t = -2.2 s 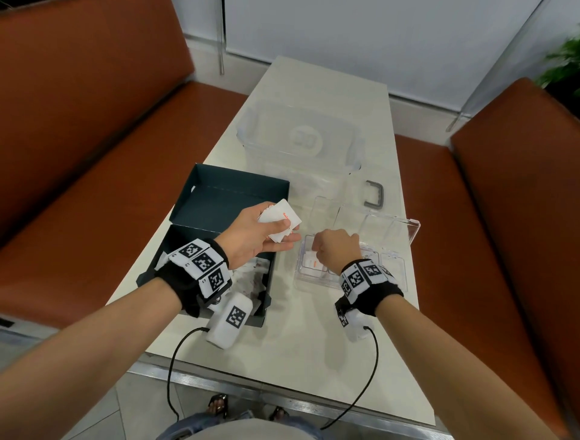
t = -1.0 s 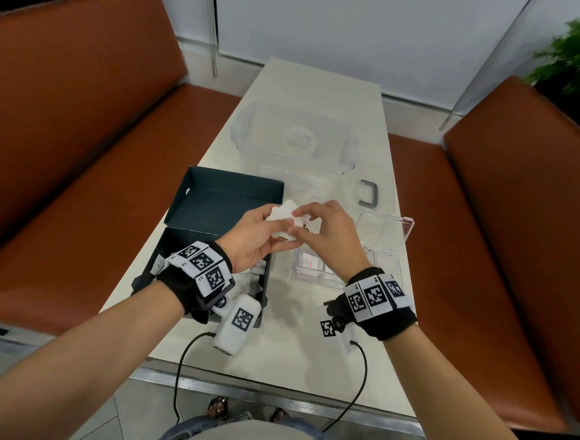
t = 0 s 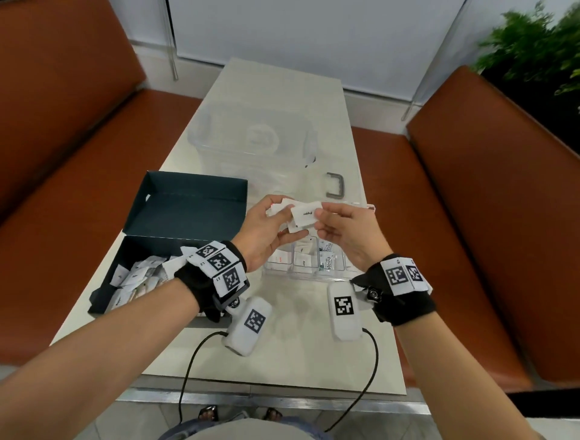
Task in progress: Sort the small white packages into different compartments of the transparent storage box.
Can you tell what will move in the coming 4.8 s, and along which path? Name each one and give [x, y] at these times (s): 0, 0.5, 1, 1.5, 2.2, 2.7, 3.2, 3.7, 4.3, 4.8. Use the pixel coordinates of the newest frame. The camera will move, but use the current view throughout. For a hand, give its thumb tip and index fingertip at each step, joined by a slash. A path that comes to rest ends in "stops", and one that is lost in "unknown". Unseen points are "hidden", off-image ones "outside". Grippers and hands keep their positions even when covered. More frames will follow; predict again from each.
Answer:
bunch of small white packets: [285, 212] [287, 215] [273, 218] [271, 220] [266, 222] [268, 223] [265, 226] [262, 228] [250, 221] [241, 226]
white packet with dark lettering: [306, 214] [321, 218] [304, 250] [302, 253] [304, 253] hidden hidden hidden hidden hidden
white packet with red lettering: hidden hidden hidden hidden hidden [293, 211] [287, 226] [285, 230] [283, 227] [277, 242]
left hand: [292, 207]/[295, 205] [291, 210]/[292, 205] [274, 212]/[275, 206] [271, 214]/[273, 208] [268, 215]/[269, 210] [268, 215]/[281, 211] [275, 214]/[281, 219] [278, 217]/[282, 219] [264, 214]/[261, 213] [252, 217]/[252, 220]
right hand: [317, 213]/[317, 208] [326, 214]/[332, 211] [307, 251]/[303, 248] [307, 254]/[304, 254] [306, 237]/[302, 239] [300, 212]/[297, 211] [293, 222]/[291, 220] [286, 224]/[291, 225] [292, 213]/[287, 214] [286, 232]/[285, 231]

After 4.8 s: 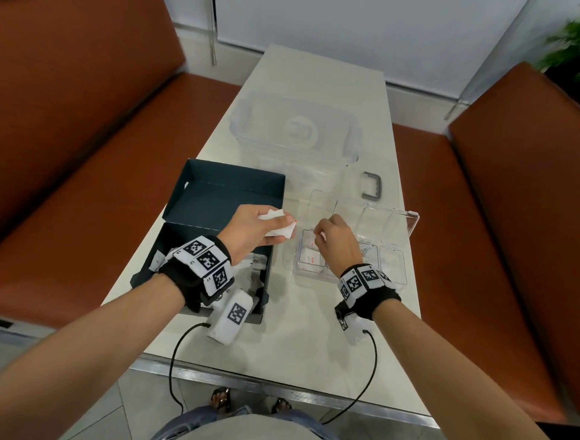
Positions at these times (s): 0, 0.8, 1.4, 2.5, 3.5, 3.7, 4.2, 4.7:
bunch of small white packets: [279, 224] [281, 227] [284, 227] [298, 227] [300, 233] [298, 233] [305, 231] [318, 237]
left hand: [292, 216]/[290, 218] [295, 218]/[292, 219] [285, 213]/[296, 220] [303, 246]/[310, 219] [308, 211]/[316, 225] [306, 219]/[310, 226] [302, 231]/[301, 230] [289, 221]/[293, 218]
right hand: [322, 233]/[320, 232] [310, 236]/[311, 228] [300, 214]/[305, 211] [307, 227]/[313, 225] [309, 223]/[302, 209] [309, 224]/[308, 222] [310, 223]/[314, 226] [323, 228]/[323, 223]

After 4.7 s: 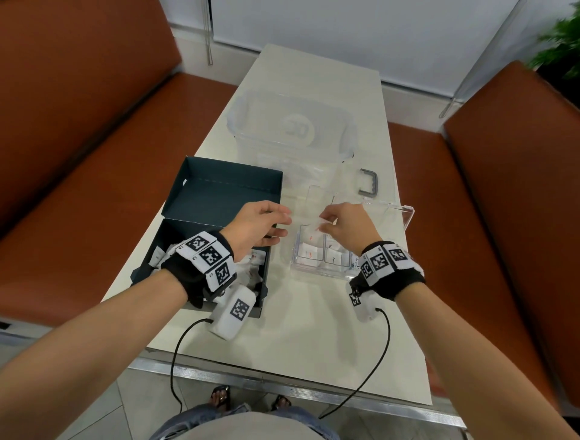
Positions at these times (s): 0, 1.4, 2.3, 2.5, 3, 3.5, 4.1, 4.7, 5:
bunch of mixed white packets: hidden hidden hidden hidden [205, 256] [227, 232] [240, 208] [277, 211] [288, 213]
white Stevia packet with green mark: hidden hidden hidden hidden hidden [225, 211] [249, 201] [276, 190] [286, 193]
left hand: [286, 215]/[291, 213] [255, 209]/[260, 207] [155, 249]/[168, 232] [156, 248]/[167, 233] [158, 247]/[168, 232] [169, 215]/[171, 205] [249, 171]/[273, 188] [289, 192]/[294, 201] [306, 205]/[307, 205]
right hand: [320, 223]/[320, 218] [296, 199]/[298, 197] [198, 287]/[188, 245] [205, 284]/[202, 253] [212, 260]/[208, 246] [225, 229]/[228, 221] [235, 201]/[231, 199] [281, 219]/[300, 203] [320, 218]/[327, 204]

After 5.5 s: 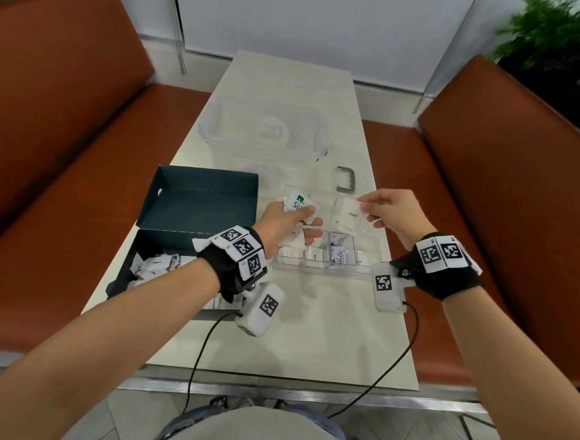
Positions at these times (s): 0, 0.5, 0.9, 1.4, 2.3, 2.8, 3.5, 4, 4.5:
bunch of mixed white packets: [297, 219] [311, 223] [312, 223] [309, 222] [302, 201] [300, 205] stops
small white packet: [346, 214] [364, 246] [362, 251] hidden hidden hidden hidden hidden hidden
small white packet: hidden hidden hidden [306, 237] [364, 230] [364, 244] [362, 250] stops
white Stevia packet with green mark: [298, 202] [314, 209] [316, 209] [313, 211] [306, 200] [304, 204] stops
left hand: [314, 210]/[314, 213] [326, 216]/[327, 219] [327, 216]/[327, 218] [315, 205]/[320, 213] [304, 194]/[317, 198] [303, 198]/[315, 202] stops
right hand: [363, 207]/[358, 203] [370, 241]/[363, 244] [366, 254]/[362, 250] [339, 220]/[340, 224] [369, 224]/[366, 220] [379, 232]/[365, 234] [373, 244]/[362, 243] [376, 249]/[364, 251] [376, 247]/[363, 255]

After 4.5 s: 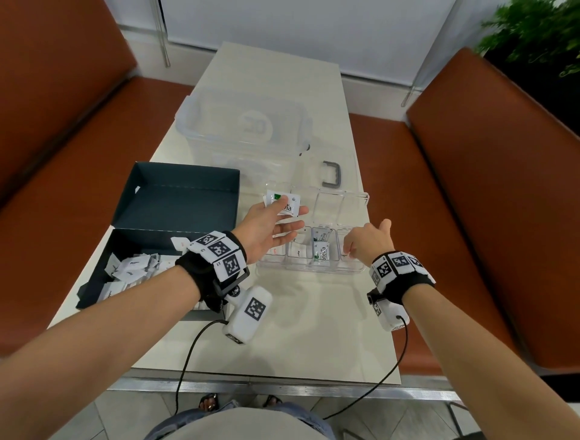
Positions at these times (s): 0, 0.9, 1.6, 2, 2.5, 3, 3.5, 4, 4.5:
bunch of mixed white packets: [281, 203] [292, 211] [282, 217] [281, 218] [284, 221] [293, 220] [311, 212] [299, 237] [298, 239]
white Stevia packet with green mark: [284, 203] [316, 210] [320, 246] stops
left hand: [284, 196]/[296, 200] [313, 214]/[313, 218] [290, 205]/[300, 224] [290, 207]/[300, 225] [293, 209]/[303, 227] [309, 231]/[300, 223] [301, 212]/[296, 211] [278, 227]/[281, 225] [275, 227]/[282, 227]
right hand: [359, 242]/[347, 250] [317, 205]/[317, 196] [332, 240]/[319, 239] [329, 245]/[321, 238] [327, 252]/[321, 245] [320, 209]/[314, 208] [319, 202]/[319, 199] [309, 232]/[305, 231] [302, 233]/[303, 228]

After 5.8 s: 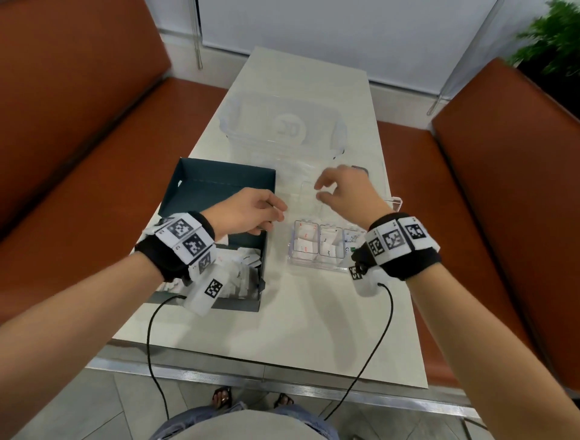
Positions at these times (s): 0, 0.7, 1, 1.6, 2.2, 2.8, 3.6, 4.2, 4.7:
large handful of white packets: hidden hidden hidden [171, 267] [173, 263] [210, 226] [222, 207] [234, 207] [242, 206]
left hand: [281, 210]/[287, 210] [142, 249]/[164, 227] [141, 248]/[159, 227] [144, 251]/[159, 226] [146, 250]/[160, 227] [148, 238]/[158, 220] [227, 222]/[234, 214] [227, 206]/[236, 191] [242, 196]/[250, 197]
right hand: [317, 192]/[316, 188] [194, 267]/[188, 247] [174, 288]/[174, 261] [186, 281]/[183, 262] [178, 274]/[179, 263] [217, 230]/[216, 223] [223, 201]/[219, 201] [233, 210]/[231, 199] [254, 203]/[244, 202]

